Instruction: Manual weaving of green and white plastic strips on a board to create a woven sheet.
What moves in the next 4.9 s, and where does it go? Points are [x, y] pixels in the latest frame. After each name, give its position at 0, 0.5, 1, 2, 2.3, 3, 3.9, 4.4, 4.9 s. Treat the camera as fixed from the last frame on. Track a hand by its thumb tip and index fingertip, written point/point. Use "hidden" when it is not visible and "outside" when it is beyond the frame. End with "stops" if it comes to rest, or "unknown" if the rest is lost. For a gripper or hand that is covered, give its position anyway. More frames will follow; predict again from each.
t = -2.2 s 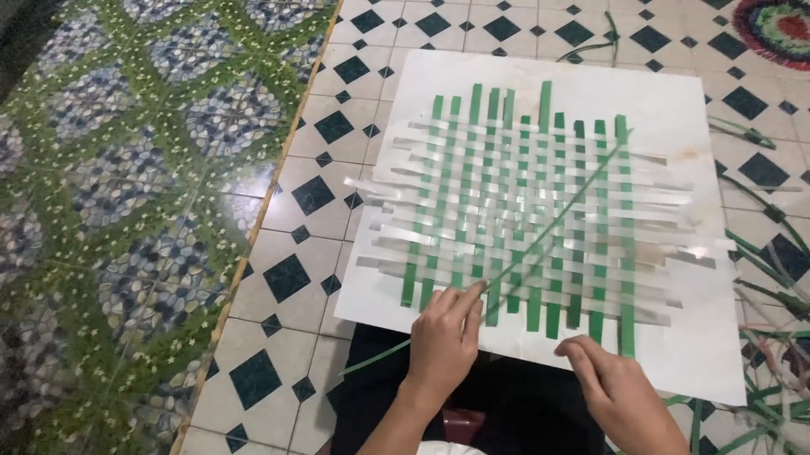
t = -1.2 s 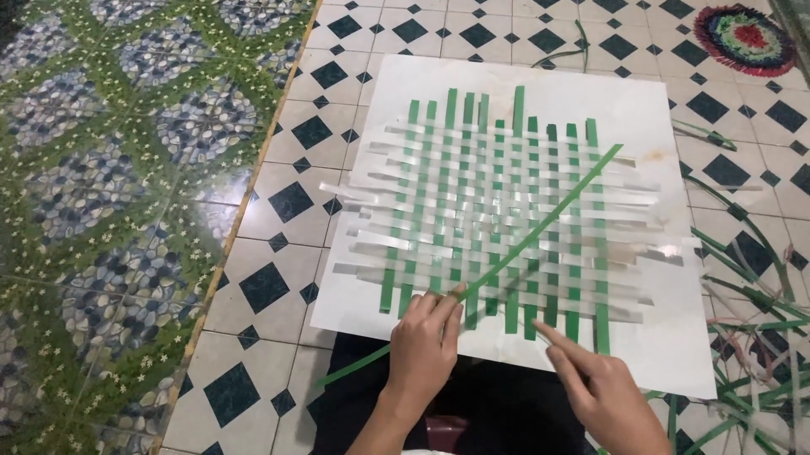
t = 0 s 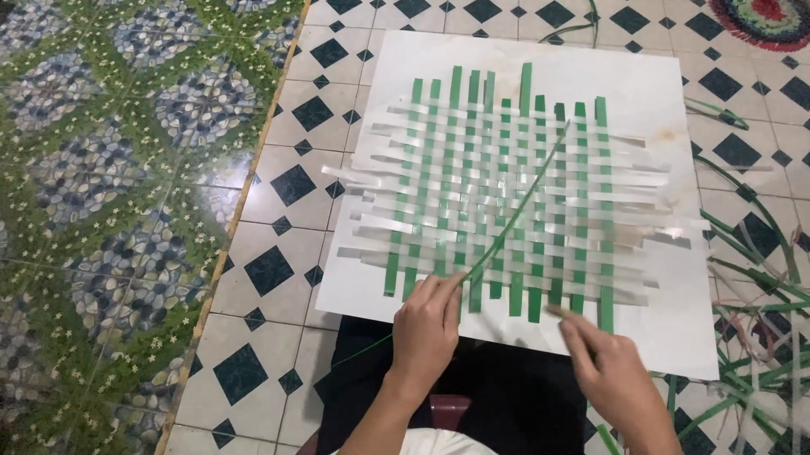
green plastic strip: [548, 303] [552, 301] [558, 295] [576, 264] [574, 272] [541, 310] [537, 315] [560, 298] [550, 294]
right hand: [562, 332]/[545, 310] [568, 324]/[559, 309] [575, 319]/[565, 311] [597, 316]/[577, 308] [593, 319]/[576, 313] [552, 334]/[548, 351] [545, 340]/[536, 353] [569, 324]/[557, 335] [565, 324]/[558, 341]

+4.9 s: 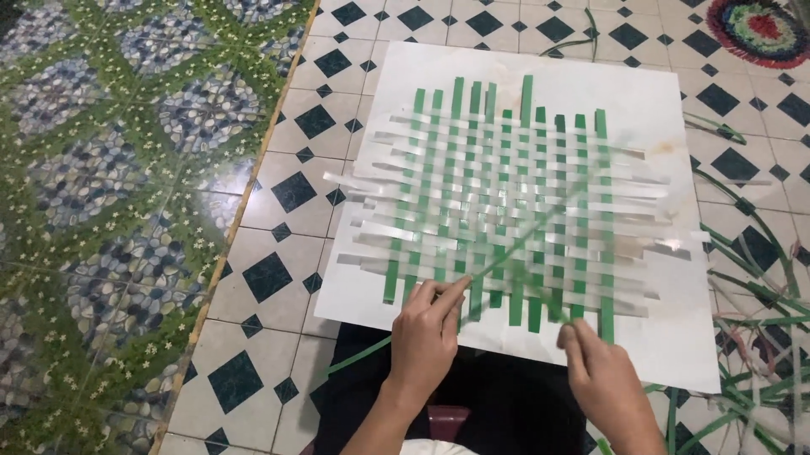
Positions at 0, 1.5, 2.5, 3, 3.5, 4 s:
green plastic strip: [551, 303] [548, 319] [540, 330] [574, 282] [570, 312] [558, 329]
right hand: [566, 333]/[559, 350] [559, 348]/[549, 364] [547, 354]/[548, 374] [582, 340]/[572, 355] [572, 340]/[564, 353] [558, 349]/[549, 357]

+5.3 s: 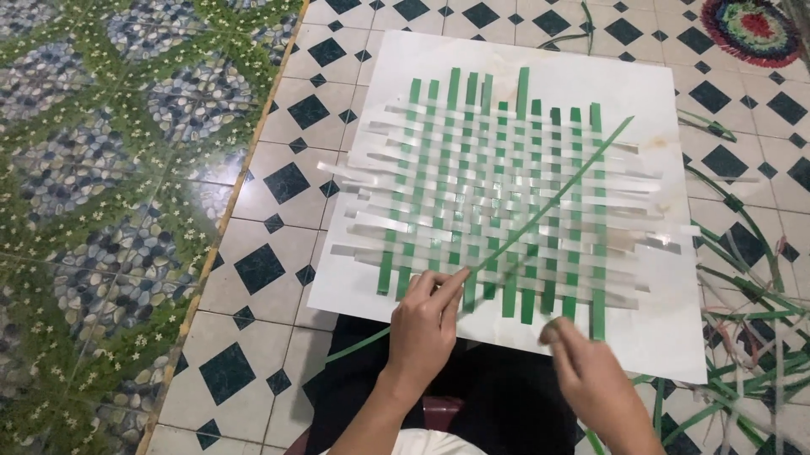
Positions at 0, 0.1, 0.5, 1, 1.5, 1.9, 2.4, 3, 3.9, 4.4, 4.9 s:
green plastic strip: [481, 265] [479, 264] [474, 262] [471, 262] [464, 262] [465, 262] [475, 268] [492, 271] [472, 268] [449, 259] [457, 246]
green plastic strip: [545, 318] [551, 316] [570, 284] [554, 317] [563, 289] [566, 284] [524, 325] [523, 322] [511, 300] [509, 307] [507, 314]
left hand: [455, 294]/[469, 268] [452, 292]/[465, 269] [448, 292]/[461, 264] [447, 292]/[460, 265] [442, 290]/[455, 263] [448, 291]/[457, 264] [453, 291]/[464, 274] [463, 294]/[473, 271] [446, 291]/[460, 268] [434, 279]/[444, 257] [437, 257]/[450, 248]
right hand: [549, 336]/[538, 347] [555, 338]/[546, 346] [582, 331]/[571, 338] [555, 342]/[545, 342] [571, 329]/[560, 339] [572, 329]/[564, 340] [530, 337]/[522, 358] [538, 335]/[527, 350] [535, 333]/[523, 330] unknown

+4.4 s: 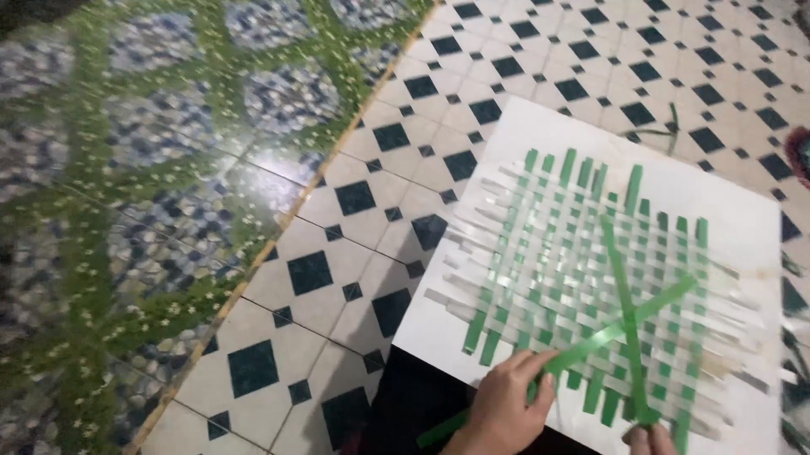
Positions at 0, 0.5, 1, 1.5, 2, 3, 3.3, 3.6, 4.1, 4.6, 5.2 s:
green plastic strip: [570, 355] [582, 345] [555, 354] [581, 386] [587, 404] [591, 363] [582, 363] [604, 320] [614, 285] [589, 291] [589, 288]
green plastic strip: [595, 410] [589, 414] [583, 419] [637, 435] [632, 447] [634, 424] [630, 417] [638, 378] [634, 328] [607, 317] [603, 308]
left hand: [554, 374]/[559, 350] [560, 351]/[570, 343] [554, 368]/[568, 360] [552, 399]/[565, 387] [571, 415]/[578, 401] [569, 384]/[582, 372] [561, 381]/[573, 369] [588, 325]/[593, 321] [609, 303]/[603, 293] [599, 303]/[590, 286] [592, 300]/[585, 288]

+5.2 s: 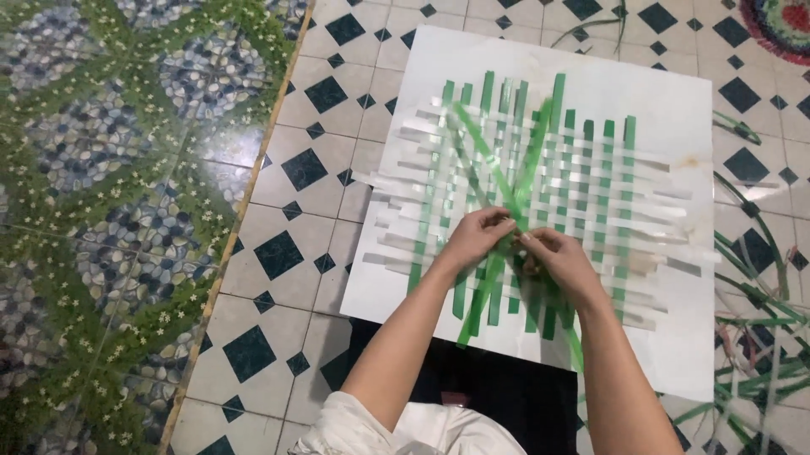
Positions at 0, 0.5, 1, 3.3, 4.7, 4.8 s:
green plastic strip: [524, 230] [520, 235] [520, 235] [533, 251] stops
left hand: [516, 224]/[512, 213] [506, 215]/[510, 214] [502, 219]/[510, 213] [510, 214]/[509, 232] [517, 217]/[522, 220] [517, 217]/[521, 221]
right hand: [515, 236]/[515, 244] [518, 252]/[524, 269] [524, 260]/[526, 274] outside outside outside

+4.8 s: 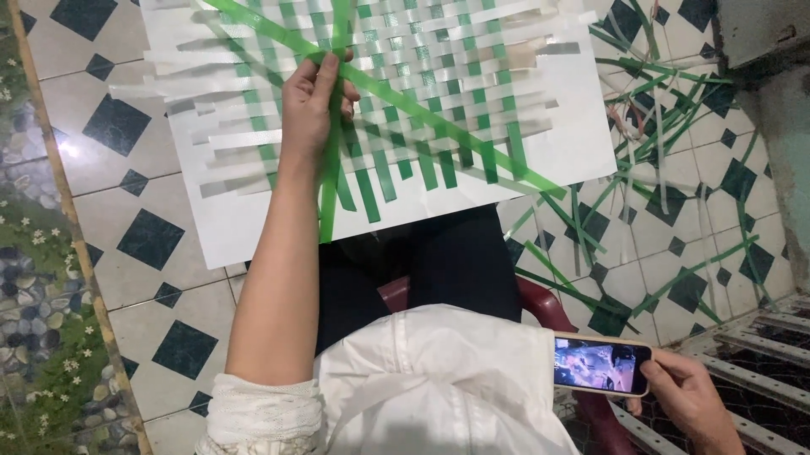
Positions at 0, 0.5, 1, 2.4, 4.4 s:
green plastic strip: [339, 57] [341, 56] [340, 57] [340, 54] [330, 41]
green plastic strip: [377, 88] [379, 89] [379, 90] [378, 88] [391, 100]
right hand: [641, 361]/[627, 385] [642, 358]/[617, 366] [641, 356]/[617, 371] [639, 357]/[614, 369] [560, 246]/[555, 264]

